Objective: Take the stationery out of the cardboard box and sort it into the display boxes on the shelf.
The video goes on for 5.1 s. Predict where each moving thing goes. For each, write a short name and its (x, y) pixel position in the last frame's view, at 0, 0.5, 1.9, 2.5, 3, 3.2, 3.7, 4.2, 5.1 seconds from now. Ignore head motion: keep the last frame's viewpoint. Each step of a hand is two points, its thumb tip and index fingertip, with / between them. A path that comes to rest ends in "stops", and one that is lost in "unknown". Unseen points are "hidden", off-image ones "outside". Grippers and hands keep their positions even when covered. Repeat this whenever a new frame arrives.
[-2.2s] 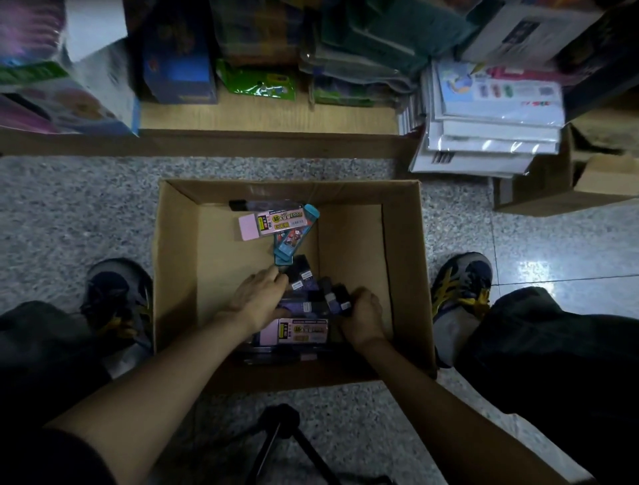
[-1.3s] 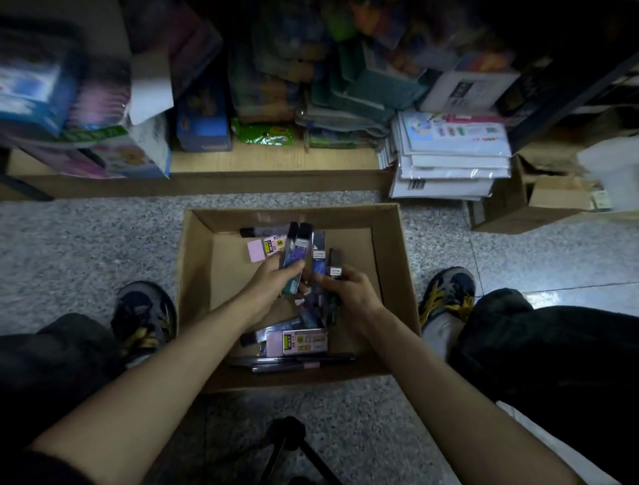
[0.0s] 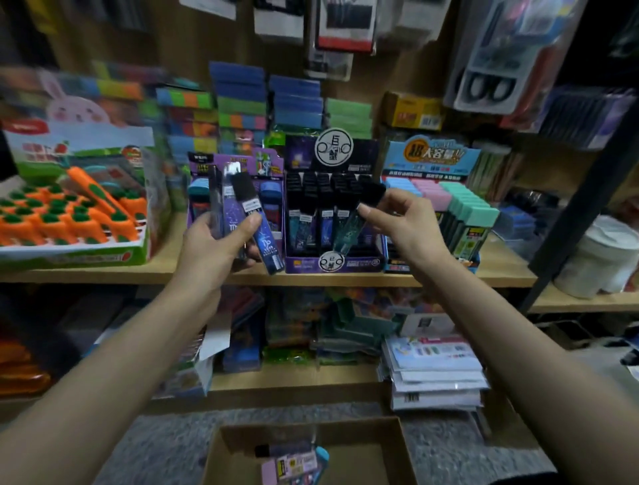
green lead tube with black cap: (355, 220) (314, 230) hidden (313, 232) stops
blue lead tube with black cap: (258, 222) (242, 239) (289, 254) (341, 224) (333, 232) stops
purple lead tube with black cap: (233, 208) (218, 218) (267, 232) (265, 235) (267, 240) (271, 239) (304, 236) (366, 196) (344, 232)
dark blue lead tube with black cap: (216, 205) (201, 216) (251, 232) (249, 226) (248, 230) (252, 229) (286, 234) (278, 228) (300, 242)
left hand: (256, 214)/(249, 214) (238, 226)/(232, 225) (283, 239)/(276, 232) (262, 227)/(272, 227) (262, 229)/(270, 231) (266, 227)/(275, 231) (302, 227)/(310, 228) (288, 219)/(289, 233) (297, 229)/(310, 248)
right hand: (357, 204)/(379, 220) (310, 208)/(326, 216) (275, 223)/(278, 233) (336, 204)/(343, 215) (328, 212)/(337, 214) (323, 213)/(336, 217) (310, 207)/(306, 212) (374, 177)/(375, 177) (345, 210)/(350, 216)

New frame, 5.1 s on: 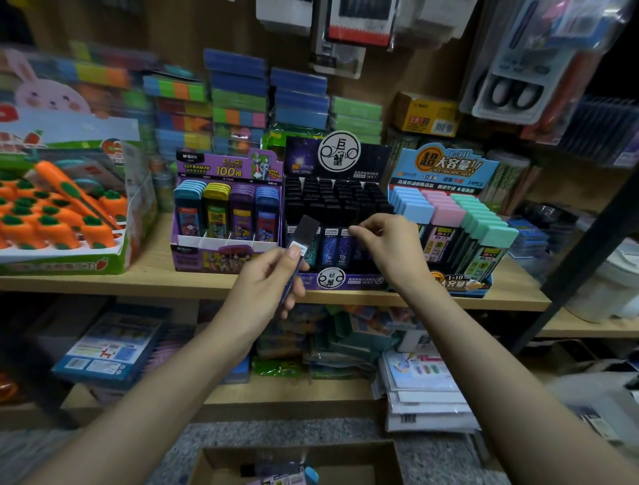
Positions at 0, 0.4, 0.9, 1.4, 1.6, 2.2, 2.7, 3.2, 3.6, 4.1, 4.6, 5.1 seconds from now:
dark blue lead tube with black cap: (298, 255) (331, 236) (379, 229) (365, 236) (365, 242) stops
left hand: (295, 245)/(309, 266) (332, 227)/(343, 247) (307, 268)/(281, 259) (300, 271)/(279, 263) (301, 271)/(279, 263) (283, 318)/(272, 310) outside outside outside outside outside outside
right hand: (349, 222)/(354, 229) (344, 214)/(340, 222) (393, 208)/(391, 203) (374, 212)/(373, 211) (374, 219)/(372, 217) (376, 251)/(384, 246) outside outside outside outside outside outside

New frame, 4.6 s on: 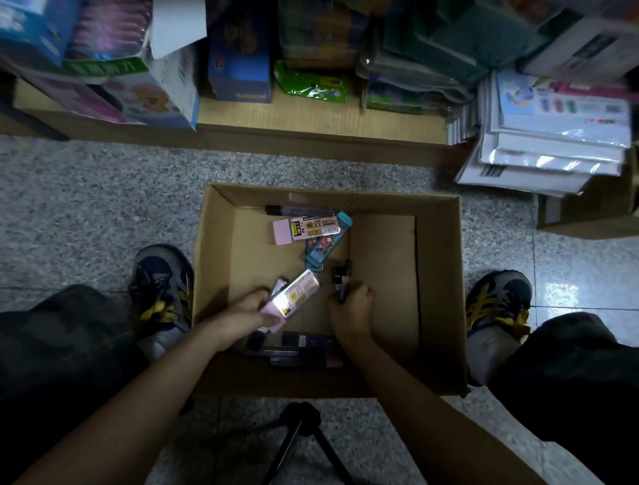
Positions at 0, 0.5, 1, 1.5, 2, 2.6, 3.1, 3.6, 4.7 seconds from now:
violet lead tube with black cap: (346, 278) (328, 276) (405, 253) hidden hidden hidden hidden hidden hidden
light blue lead tube with black cap: (338, 282) (340, 276) (342, 263) hidden hidden hidden hidden hidden hidden
pink lead refill case: (291, 299) (325, 267) (351, 219) hidden hidden hidden hidden hidden hidden
indigo lead tube with black cap: (270, 305) (308, 300) (319, 272) hidden hidden hidden hidden hidden hidden
left hand: (278, 321)/(283, 304) (328, 289)/(321, 272) (356, 245)/(350, 221) unknown
right hand: (335, 294)/(348, 288) (322, 296)/(331, 287) (383, 259)/(378, 236) unknown

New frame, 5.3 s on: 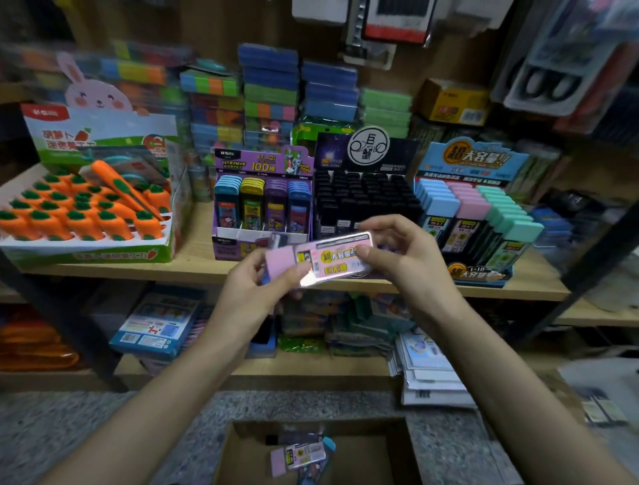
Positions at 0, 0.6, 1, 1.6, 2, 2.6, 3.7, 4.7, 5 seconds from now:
pink lead refill case: (321, 260) (373, 303) (490, 215) (470, 231) stops
indigo lead tube with black cap: (287, 242) (335, 265) (338, 270) (344, 274) (338, 278) (350, 282) (374, 213) (341, 243) (341, 243)
left hand: (305, 266)/(297, 253) (376, 279)/(360, 258) (346, 241)/(363, 253) (355, 247)/(369, 260) (352, 248)/(364, 260) (368, 278)/(365, 276) (313, 264)/(299, 245) (318, 270)/(310, 257) (294, 325)/(294, 319)
right hand: (354, 249)/(357, 230) (385, 269)/(378, 258) (523, 192)/(520, 186) (491, 217)/(489, 206) (497, 216)/(491, 205) (381, 243)/(382, 270) (388, 186)/(393, 178) (355, 219)/(350, 197) (357, 257)/(353, 240)

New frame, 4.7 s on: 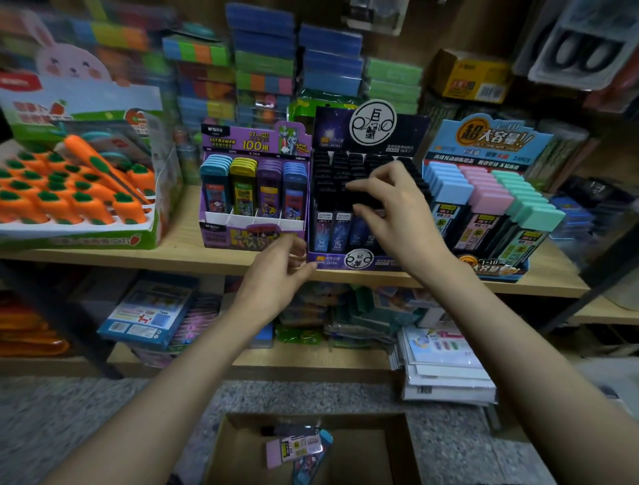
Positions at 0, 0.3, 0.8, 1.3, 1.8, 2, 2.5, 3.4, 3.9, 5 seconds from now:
blue cartoon lead case: hidden hidden outside outside outside outside outside (375, 418) (376, 289) (294, 190)
bright purple lead tube with black cap: hidden hidden outside outside outside outside (324, 471) (309, 366) (291, 298) (189, 223)
pink lead refill case: hidden hidden outside outside outside outside outside (304, 363) (287, 289) (167, 207)
left hand: (315, 259)/(307, 246) (287, 319)/(288, 312) outside outside outside outside outside (303, 351)/(300, 357) (288, 281)/(289, 279) (183, 207)/(187, 205)
right hand: (357, 203)/(351, 179) (357, 246)/(354, 227) outside outside outside outside outside (361, 375)/(349, 378) (373, 297)/(364, 281) (297, 175)/(305, 160)

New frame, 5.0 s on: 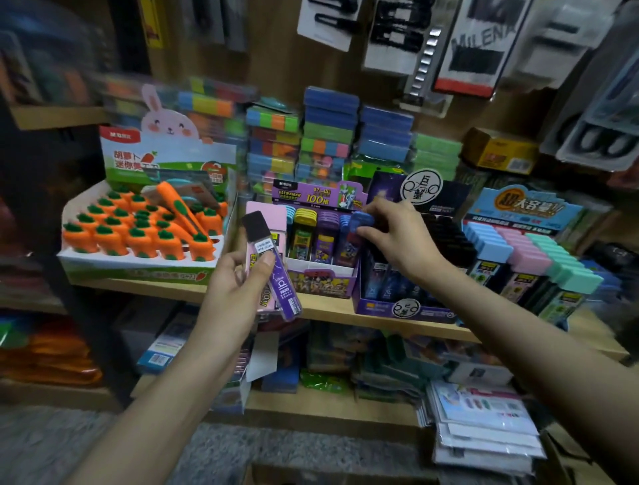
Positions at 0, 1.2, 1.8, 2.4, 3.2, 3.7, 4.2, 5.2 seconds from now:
blue cartoon lead case: (352, 240) (380, 242) stops
bright purple lead tube with black cap: (272, 266) (473, 275) (416, 273) (398, 277) hidden hidden hidden hidden
pink lead refill case: (265, 252) (414, 292) (381, 278) (378, 283) (582, 268) (559, 287) (572, 289) (572, 289)
navy lead tube with black cap: hidden hidden hidden hidden (438, 284) (430, 300) (430, 301) (457, 266)
left hand: (269, 252)/(269, 249) (392, 281)/(395, 279) (360, 267)/(365, 268) (356, 272)/(362, 273) (439, 278)/(447, 281) (433, 290)/(441, 294) (435, 293)/(440, 297) (382, 301)/(361, 257)
right hand: (357, 228)/(363, 215) (479, 242)/(492, 242) (411, 253)/(414, 240) (418, 249)/(435, 279) (577, 245)/(576, 242) (543, 268)/(545, 263) (550, 277)/(550, 261) (469, 240)/(463, 232)

